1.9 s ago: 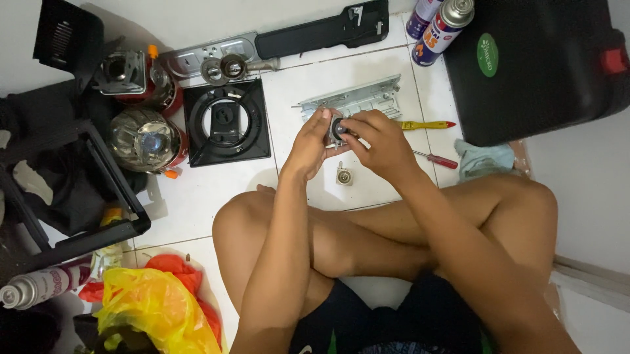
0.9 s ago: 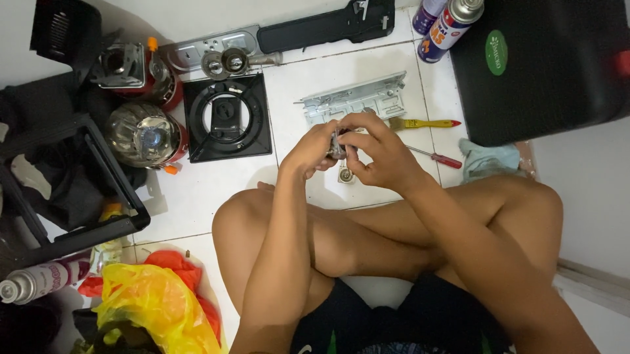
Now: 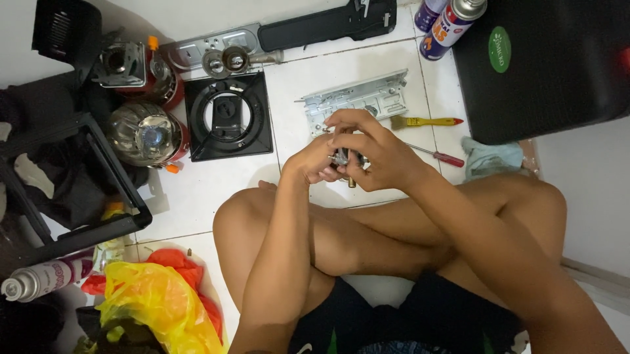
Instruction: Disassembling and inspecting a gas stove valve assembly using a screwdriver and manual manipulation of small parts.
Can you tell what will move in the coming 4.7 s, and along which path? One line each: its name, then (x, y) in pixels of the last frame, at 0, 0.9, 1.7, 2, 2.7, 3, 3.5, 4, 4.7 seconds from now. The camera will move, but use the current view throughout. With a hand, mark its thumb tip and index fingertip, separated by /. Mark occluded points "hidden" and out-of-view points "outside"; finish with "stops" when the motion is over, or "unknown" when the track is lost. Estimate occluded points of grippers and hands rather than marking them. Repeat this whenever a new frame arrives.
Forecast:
silver gas valve body with brass tube: (341, 156) (341, 155) (336, 149) (339, 149) (340, 150) (339, 145) (340, 147) (340, 141) (343, 124)
round black rubber diaphragm: hidden (351, 149) (342, 141) (344, 144) (345, 144) (342, 138) (341, 138) (340, 135) (349, 121)
left hand: (347, 128)/(350, 154) (348, 127)/(351, 148) (344, 119)/(340, 146) (345, 120)/(341, 147) (345, 126)/(344, 148) (341, 113)/(350, 140) (342, 150)/(361, 136) (339, 143)/(356, 138) (353, 144)/(348, 112)
right hand: (347, 149)/(328, 143) (351, 152)/(331, 141) (356, 145)/(344, 143) (358, 146)/(347, 145) (355, 152)/(344, 141) (360, 146)/(345, 139) (358, 139)/(348, 143) (366, 127)/(365, 127) (353, 143)/(353, 110)

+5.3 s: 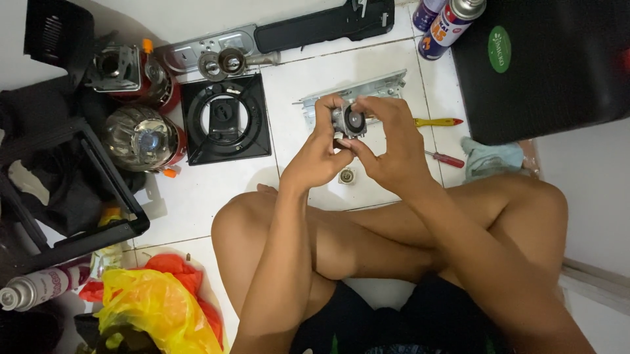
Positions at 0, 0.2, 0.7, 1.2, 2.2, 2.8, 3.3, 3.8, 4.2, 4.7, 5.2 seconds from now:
silver gas valve body with brass tube: (346, 122) (348, 123) (340, 126) (340, 129) (339, 132) (344, 154) (342, 159) (343, 158) (346, 157) (346, 154) (342, 152)
round black rubber diaphragm: (354, 120) (356, 121) (350, 124) (350, 127) (347, 131) (354, 151) (352, 152) (356, 153) (359, 153) (357, 147) (350, 147)
left hand: (346, 152)/(344, 107) (346, 149)/(346, 110) (337, 151)/(340, 113) (334, 151)/(341, 114) (342, 143)/(352, 119) (349, 140)/(365, 141) (340, 118)/(351, 150) (343, 119)/(352, 151) (348, 128)/(356, 154) (344, 137)/(358, 145) (339, 158)/(360, 132)
right hand: (344, 138)/(357, 100) (346, 139)/(354, 98) (360, 135)/(350, 113) (363, 132)/(351, 121) (357, 137)/(357, 132) (354, 143)/(346, 140) (353, 152)/(343, 151) (354, 152)/(343, 151) (356, 150)/(337, 144) (359, 148)/(352, 138) (357, 151)/(357, 148)

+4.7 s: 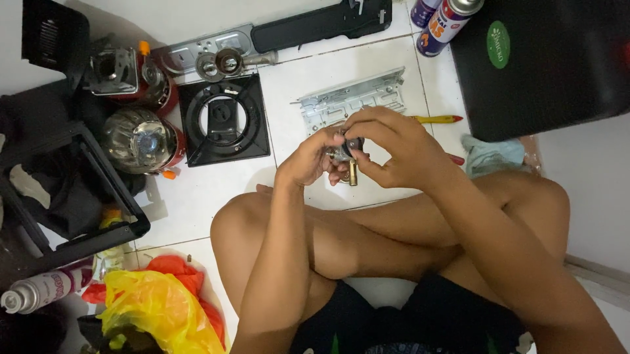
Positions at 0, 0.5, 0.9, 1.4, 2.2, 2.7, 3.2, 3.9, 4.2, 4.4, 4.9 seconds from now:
silver gas valve body with brass tube: (344, 152) (340, 151) (342, 145) (342, 146) (343, 133) (342, 130) (342, 133) (342, 141) (332, 152) (329, 156) (330, 150)
round black rubber diaphragm: (353, 146) (347, 146) (346, 139) (345, 141) (346, 133) (348, 130) (352, 132) (343, 139) (333, 151) (329, 154) (331, 146)
left hand: (342, 135)/(356, 143) (336, 156)/(358, 130) (334, 153)/(357, 125) (340, 150)/(362, 132) (347, 146)/(354, 121) (354, 140)/(352, 121) (362, 140)/(354, 120) (331, 111)/(349, 118) (332, 107)/(349, 132) (329, 111)/(352, 134) (289, 98)/(347, 127)
right hand: (356, 147)/(348, 137) (354, 149)/(353, 146) (352, 146)/(358, 140) (352, 145)/(358, 141) (380, 149)/(388, 130) (364, 135)/(364, 124) (359, 128)/(364, 122) (368, 138)/(358, 138) (353, 148)/(343, 153) (348, 153)/(333, 154) (346, 146)/(342, 145)

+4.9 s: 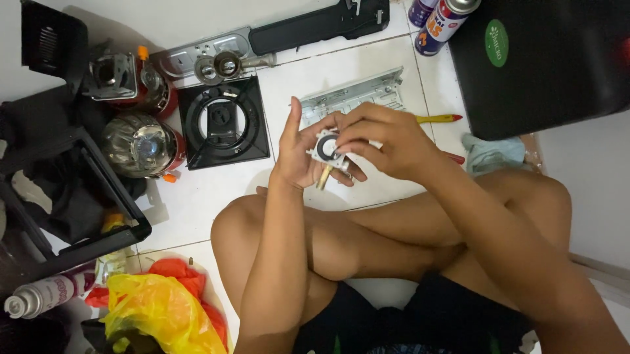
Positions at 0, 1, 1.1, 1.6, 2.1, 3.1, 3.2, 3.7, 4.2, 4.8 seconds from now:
silver gas valve body with brass tube: (329, 151) (334, 128) (335, 129) (336, 131) (335, 132) (334, 124) stops
round black rubber diaphragm: (329, 148) (337, 122) (339, 124) (341, 126) (341, 127) (339, 120) (339, 120) (338, 121) (337, 122) (340, 117)
left hand: (287, 100)/(346, 128) (313, 102)/(335, 109) (311, 102)/(333, 110) (322, 104)/(337, 112) (324, 103)/(337, 112) (317, 108)/(326, 108) (316, 108)/(325, 108) (316, 108)/(325, 108) (322, 107)/(329, 108) (323, 105)/(331, 107)
right hand: (344, 147)/(341, 146) (348, 134)/(345, 124) (348, 135)/(346, 123) (346, 135)/(341, 125) (347, 131)/(339, 124) (335, 136)/(337, 121) (335, 135)/(337, 122) (347, 130)/(335, 127) (341, 131)/(337, 128) (345, 129)/(341, 125)

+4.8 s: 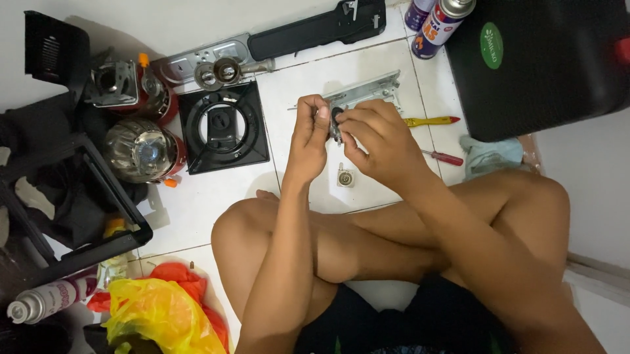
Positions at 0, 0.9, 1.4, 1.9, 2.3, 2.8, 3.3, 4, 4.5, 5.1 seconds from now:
left hand: (321, 107)/(328, 109) (318, 107)/(326, 109) (316, 108)/(324, 109) (320, 109)/(325, 111) (319, 110)/(325, 110) (318, 109)/(324, 109) (319, 108)/(326, 109) (317, 109)/(323, 111) (314, 108)/(320, 109) (311, 108)/(315, 106)
right hand: (342, 131)/(339, 127) (342, 128)/(339, 124) (337, 134)/(332, 117) (338, 130)/(337, 126) (344, 130)/(339, 130) (340, 130)/(336, 128) (345, 126)/(340, 126) (331, 139)/(330, 113) (338, 128)/(333, 113) (358, 108)/(349, 106)

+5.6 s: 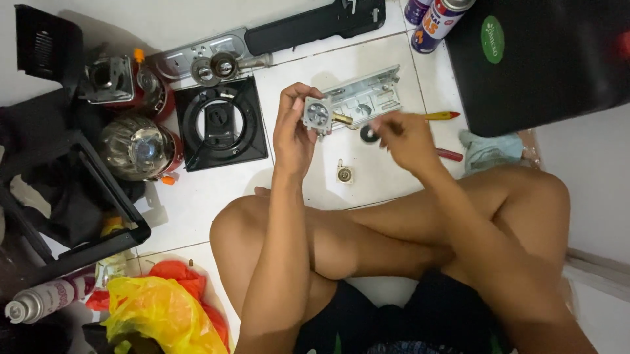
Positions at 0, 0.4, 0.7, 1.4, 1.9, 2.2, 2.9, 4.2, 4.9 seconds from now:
silver gas valve body with brass tube: (318, 115) (306, 114) (302, 123) (308, 117) (322, 134) (324, 136) (330, 135) stops
round black rubber diaphragm: (369, 133) (353, 156) (328, 154) stops
red-handled screwdriver: (440, 152) (440, 152) (440, 152) (404, 156) hidden (355, 181) hidden hidden (431, 172)
left hand: (297, 97)/(305, 88) (299, 106)/(311, 88) (296, 114)/(311, 99) (289, 99)/(318, 91) (308, 105)/(318, 100) (317, 112)/(319, 108) (329, 118)/(333, 121) (326, 120)/(333, 119) (326, 122)/(334, 121)
right hand: (376, 125)/(372, 130) (358, 155)/(357, 152) (349, 145)/(352, 137) (428, 166)/(427, 158) (407, 188)/(400, 178) (397, 189)/(389, 185) (407, 161)/(412, 183) (408, 150)/(418, 140) (406, 152)/(409, 148)

